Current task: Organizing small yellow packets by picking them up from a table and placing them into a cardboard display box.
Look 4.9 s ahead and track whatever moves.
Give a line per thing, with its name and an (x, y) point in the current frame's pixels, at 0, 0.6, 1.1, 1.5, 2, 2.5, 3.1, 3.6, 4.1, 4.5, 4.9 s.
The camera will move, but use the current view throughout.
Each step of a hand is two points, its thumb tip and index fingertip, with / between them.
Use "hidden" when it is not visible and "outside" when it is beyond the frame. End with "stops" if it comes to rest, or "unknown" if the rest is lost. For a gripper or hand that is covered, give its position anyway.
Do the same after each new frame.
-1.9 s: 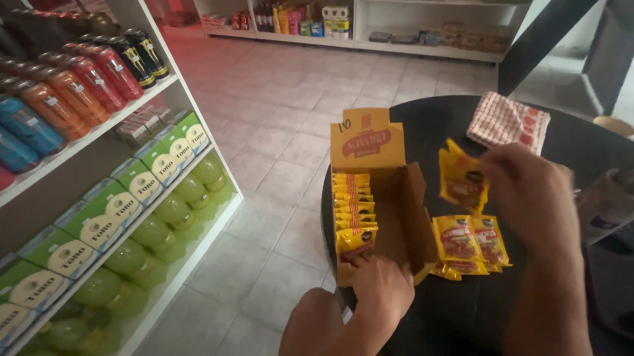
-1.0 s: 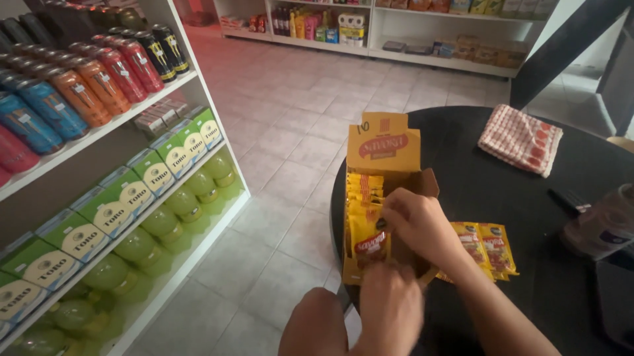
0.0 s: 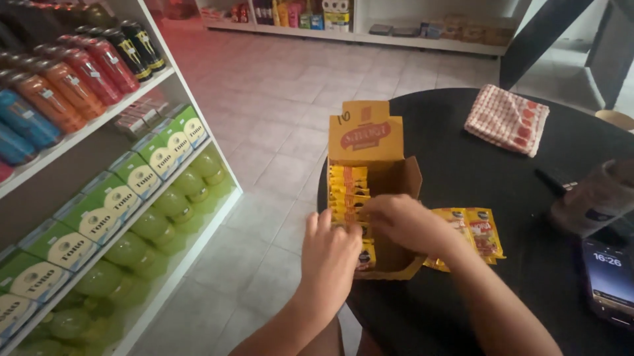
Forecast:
yellow Savora packet: (365, 256) (365, 256) (358, 260) (344, 259) stops
yellow Savora packet: (453, 226) (453, 226) (453, 226) (453, 226) (453, 226) (448, 238) (445, 171) (378, 218) (377, 224) (383, 220) (382, 220)
yellow Savora packet: (454, 252) (454, 252) (454, 252) (454, 252) (454, 252) (454, 252) (454, 252) (454, 252) (454, 252) (454, 252) (452, 234)
left hand: (363, 252)/(349, 225) (353, 250)/(352, 251) (359, 253)/(344, 230) (350, 254)/(347, 234) (403, 300)/(398, 263) (359, 293)/(381, 266) (370, 290)/(390, 268) (427, 267)/(410, 248) (439, 275)/(408, 268) (432, 281)/(398, 248) (424, 278)/(395, 251)
right hand: (367, 227)/(359, 223) (365, 231)/(345, 225) (383, 249)/(347, 225) (391, 251)/(386, 227) (453, 231)/(446, 194) (449, 212)/(441, 216) (477, 150)/(473, 148) (390, 214)/(382, 208) (395, 213)/(378, 208) (448, 211)/(432, 186) (448, 222)/(439, 207)

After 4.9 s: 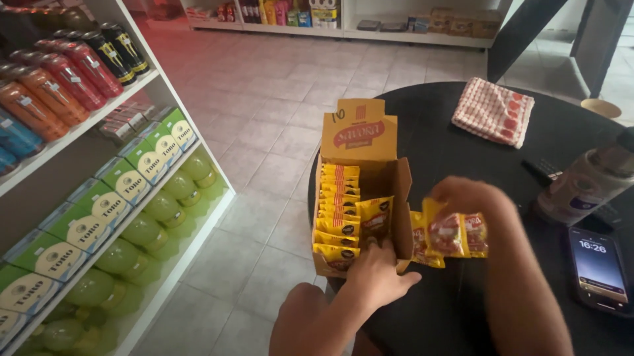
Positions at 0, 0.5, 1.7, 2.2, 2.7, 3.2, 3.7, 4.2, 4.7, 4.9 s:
yellow Savora packet: (374, 219) (370, 233) (368, 238) (368, 239) (375, 232) (375, 232) (378, 234) (374, 232) (379, 228) (381, 226)
yellow Savora packet: (445, 230) (378, 212) (365, 214) (365, 220) (374, 206) (374, 206) hidden hidden hidden hidden
yellow Savora packet: (421, 246) (421, 246) (421, 246) (421, 246) (421, 246) (431, 247) (421, 275) (452, 174) (380, 229) (376, 242)
left hand: (419, 275)/(389, 248) (413, 276)/(387, 242) (410, 268)/(394, 264) (412, 273)/(394, 262) (408, 278)/(391, 276) (402, 286)/(398, 265) (370, 206)/(379, 206) (373, 203)/(375, 212) (370, 186)/(377, 204) (383, 194)/(368, 222)
right hand: (441, 217)/(432, 203) (396, 190)/(390, 197) (369, 227)/(371, 220) (366, 230)/(372, 225) (383, 201)/(381, 192) (431, 243)/(419, 218) (422, 255)/(403, 229) (488, 180)/(472, 172) (392, 213)/(392, 215) (386, 230)/(382, 229)

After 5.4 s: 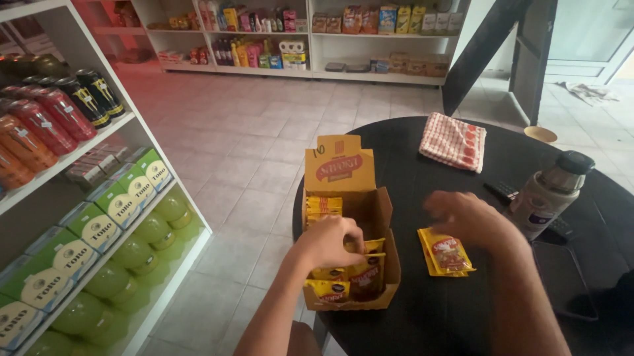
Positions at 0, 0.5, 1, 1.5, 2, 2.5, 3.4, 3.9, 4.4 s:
yellow Savora packet: (447, 251) (448, 251) (473, 245) (430, 230) (371, 267) (371, 284) (371, 284) hidden hidden
yellow Savora packet: (429, 258) (429, 258) (429, 258) (429, 258) (429, 258) (429, 258) (403, 246) (370, 293) (364, 296)
left hand: (363, 260)/(358, 260) (359, 258)/(361, 260) (365, 255)/(362, 250) (373, 255)/(372, 244) (366, 248)/(369, 243) (375, 265)/(374, 242) (369, 268)/(371, 250) (372, 268)/(373, 254) (376, 253)/(375, 247)
right hand: (431, 239)/(426, 221) (435, 244)/(436, 230) (456, 223)/(457, 224) (401, 229)/(401, 224) (373, 276)/(371, 259) (434, 241)/(429, 218) (422, 245)/(423, 231) (378, 292)/(382, 292) (377, 285)/(380, 294)

